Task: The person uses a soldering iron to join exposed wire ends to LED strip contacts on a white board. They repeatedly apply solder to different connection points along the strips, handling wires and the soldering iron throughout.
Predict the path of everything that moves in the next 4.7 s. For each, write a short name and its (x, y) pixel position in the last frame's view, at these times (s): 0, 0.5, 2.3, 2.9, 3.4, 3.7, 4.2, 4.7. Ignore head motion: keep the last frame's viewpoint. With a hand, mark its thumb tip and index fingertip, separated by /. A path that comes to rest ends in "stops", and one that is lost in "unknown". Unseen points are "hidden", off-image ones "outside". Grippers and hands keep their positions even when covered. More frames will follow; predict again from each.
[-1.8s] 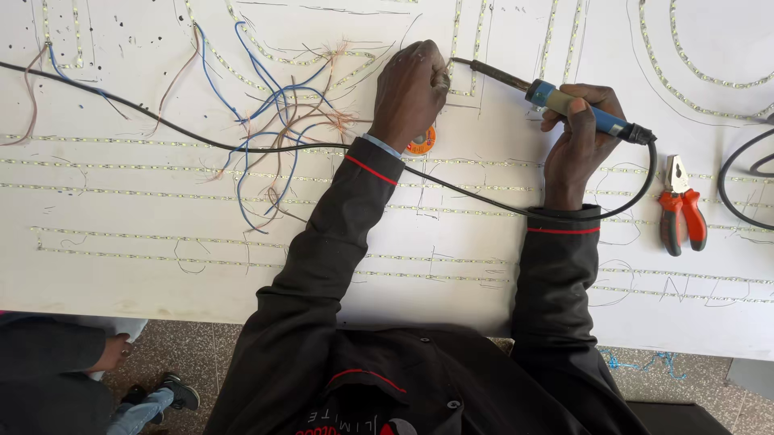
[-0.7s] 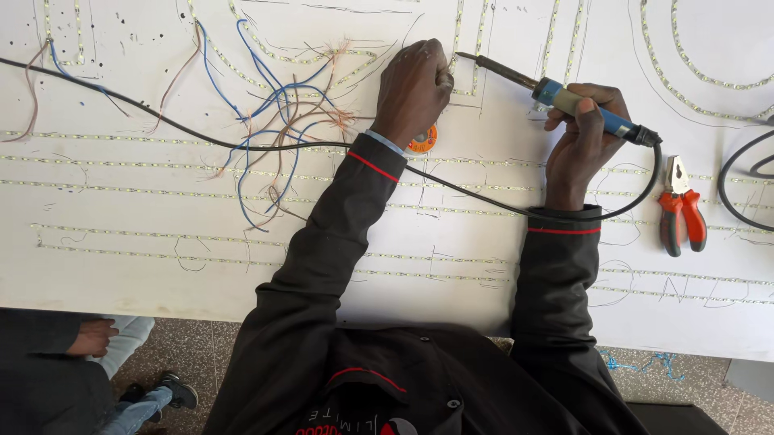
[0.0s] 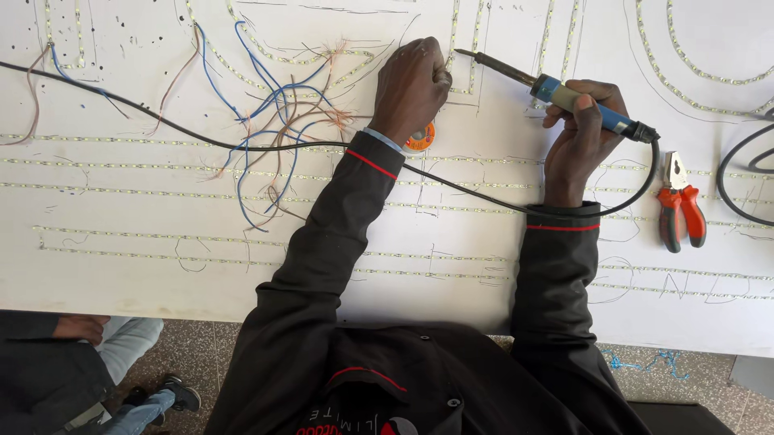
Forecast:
blue soldering iron: (550, 89) (565, 84) (571, 82) (575, 77) (573, 76) (574, 75) (604, 44) (571, 60)
short brown wire: (449, 59) (359, 115) (389, 87) stops
short blue wire: hidden hidden hidden (450, 78) (482, 92) (510, 124) (455, 66) (461, 59)
right hand: (582, 97)/(569, 92) (600, 94)/(585, 89) (608, 95)/(588, 84) (615, 89)/(596, 80) (610, 92)/(591, 84) (607, 90)/(590, 85) (645, 53)/(621, 51) (614, 59)/(593, 59)

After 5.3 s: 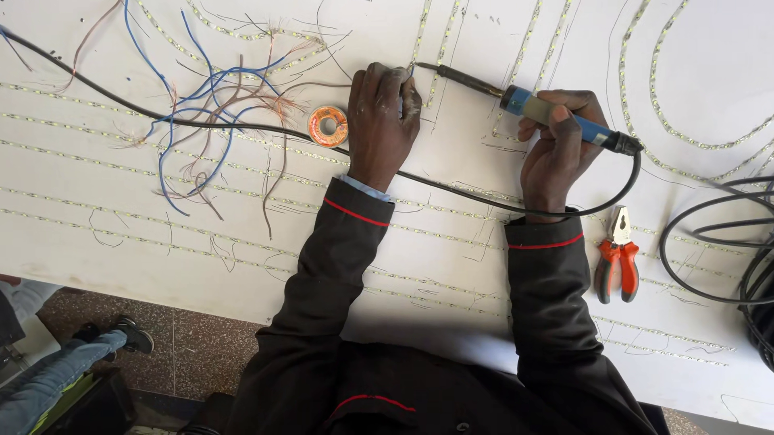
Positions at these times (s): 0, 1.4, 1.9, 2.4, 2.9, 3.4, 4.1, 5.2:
blue soldering iron: (518, 101) (516, 101) (516, 101) (518, 100) (521, 102) (524, 101) (526, 100) (557, 104)
short blue wire: (410, 70) (408, 72) (407, 73) (408, 71) (408, 74) (409, 76) (409, 78) (407, 105)
left hand: (404, 79)/(405, 78) (403, 79)/(404, 84) (401, 83)/(401, 89) (401, 85)/(401, 88) (400, 85)/(398, 89) (402, 88)/(399, 89) (401, 88)/(398, 92) (412, 135)/(411, 104)
right hand: (558, 110)/(542, 105) (557, 110)/(542, 104) (557, 110)/(541, 105) (557, 110)/(542, 105) (562, 111)/(544, 105) (569, 109)/(549, 105) (572, 108)/(552, 107) (605, 134)/(575, 113)

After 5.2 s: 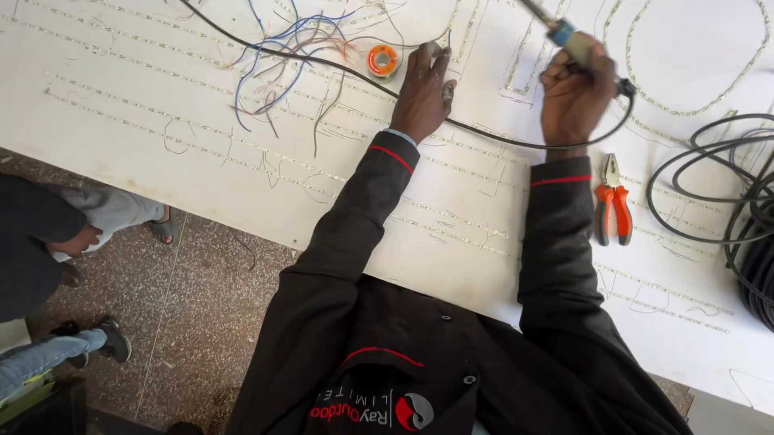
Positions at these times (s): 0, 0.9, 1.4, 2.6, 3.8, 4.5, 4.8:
blue soldering iron: (562, 34) (424, 58) (391, 24) (392, 68) (418, 87) stops
orange solder spool: (382, 60) (382, 60) (383, 68) (385, 106) (404, 121) stops
bunch of blue and brown wire pieces: (288, 58) (288, 58) (267, 39) (325, 12) (300, 44) (276, 5) outside
short blue wire: (447, 40) (418, 67) stops
left hand: (444, 82)/(447, 52) (309, 108)/(323, 118) outside (303, 21)/(313, 12) (281, 61)/(288, 31) (269, 15)/(279, 1) outside
right hand: (599, 53)/(576, 43) (401, 89)/(407, 73) (358, 67)/(353, 55) (355, 101)/(360, 97) (381, 126)/(382, 105) stops

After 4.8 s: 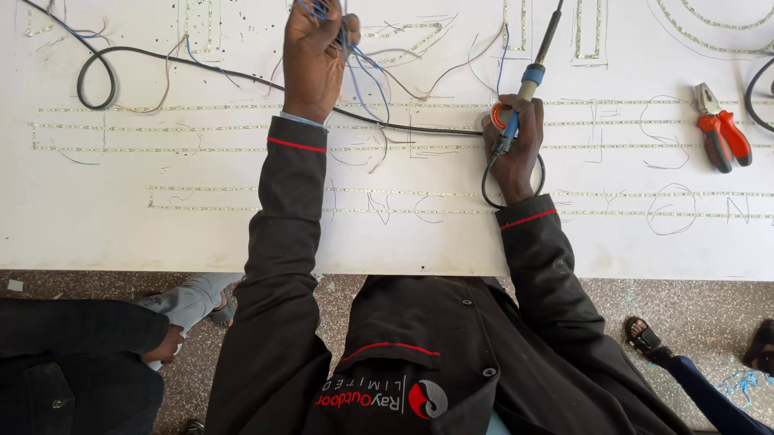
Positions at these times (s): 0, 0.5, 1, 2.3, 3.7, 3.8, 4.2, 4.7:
blue soldering iron: (532, 76) (536, 75) (544, 78) outside (724, 59) (725, 48) (710, 62) (701, 56)
orange solder spool: (499, 117) (503, 116) (509, 118) (741, 93) (670, 97) (672, 87) (657, 99) (652, 96)
bunch of blue and brown wire pieces: (342, 36) (376, 118) (393, 89) (576, 59) (589, 137) stops
short brown wire: hidden hidden hidden hidden (584, 61) (587, 64) (584, 56) (566, 53)
left hand: (346, 17)/(338, 5) (373, 127)/(387, 115) (393, 95)/(400, 98) (565, 43)/(562, 50) (566, 116)/(566, 89) (577, 120)/(568, 97) (611, 44)/(586, 52) (557, 53)/(550, 53)
right hand: (494, 123)/(501, 101) (495, 121)/(503, 100) (502, 125)/(510, 104) (721, 93)/(757, 80) (656, 92)/(682, 82) (654, 92)/(681, 79) (636, 105)/(672, 95) (632, 103)/(661, 89)

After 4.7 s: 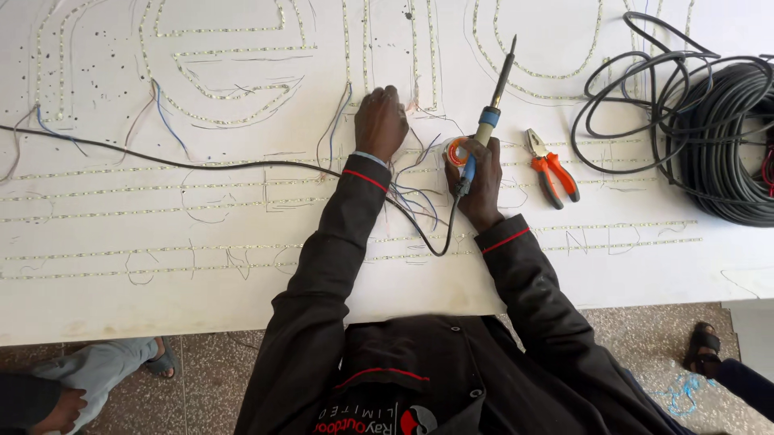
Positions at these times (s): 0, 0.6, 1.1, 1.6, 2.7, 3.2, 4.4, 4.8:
blue soldering iron: (490, 117) (502, 119) (505, 123) (503, 117) (486, 82) (513, 66) (501, 69) (484, 72)
short brown wire: (409, 109) (418, 110) (463, 124) (406, 95) (440, 137) (411, 126) (411, 92) (405, 94)
left hand: (400, 109)/(395, 109) (411, 116)/(412, 110) (477, 123)/(480, 139) (411, 81)/(426, 80) (449, 135)/(453, 139) (415, 122)/(419, 124) (410, 92)/(408, 92) (400, 99)/(403, 91)
right hand: (446, 159)/(463, 146) (453, 154)/(472, 143) (453, 160)/(476, 152) (454, 154)/(474, 138) (459, 124)/(467, 119) (484, 100)/(486, 104) (515, 84)/(513, 72) (499, 85)/(498, 73)

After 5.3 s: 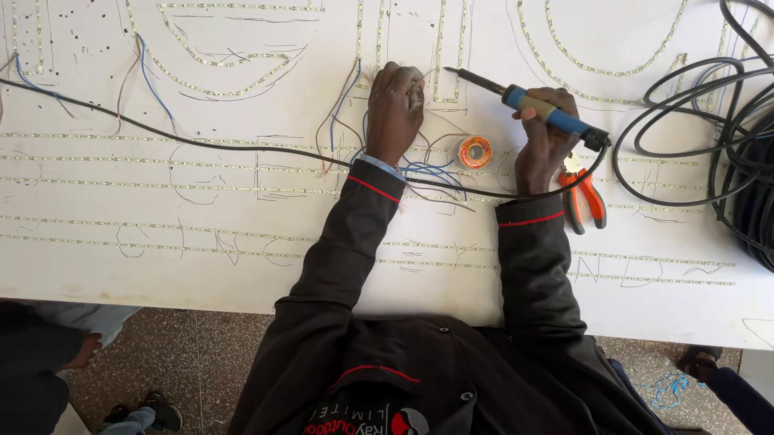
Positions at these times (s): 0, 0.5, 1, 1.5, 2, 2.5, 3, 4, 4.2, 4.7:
blue soldering iron: (516, 98) (532, 91) (527, 87) (529, 93) (513, 100) stops
left hand: (413, 89)/(419, 86) (415, 110)/(437, 91) (409, 111)/(436, 82) (413, 90)/(426, 86) (417, 85)/(421, 86) stops

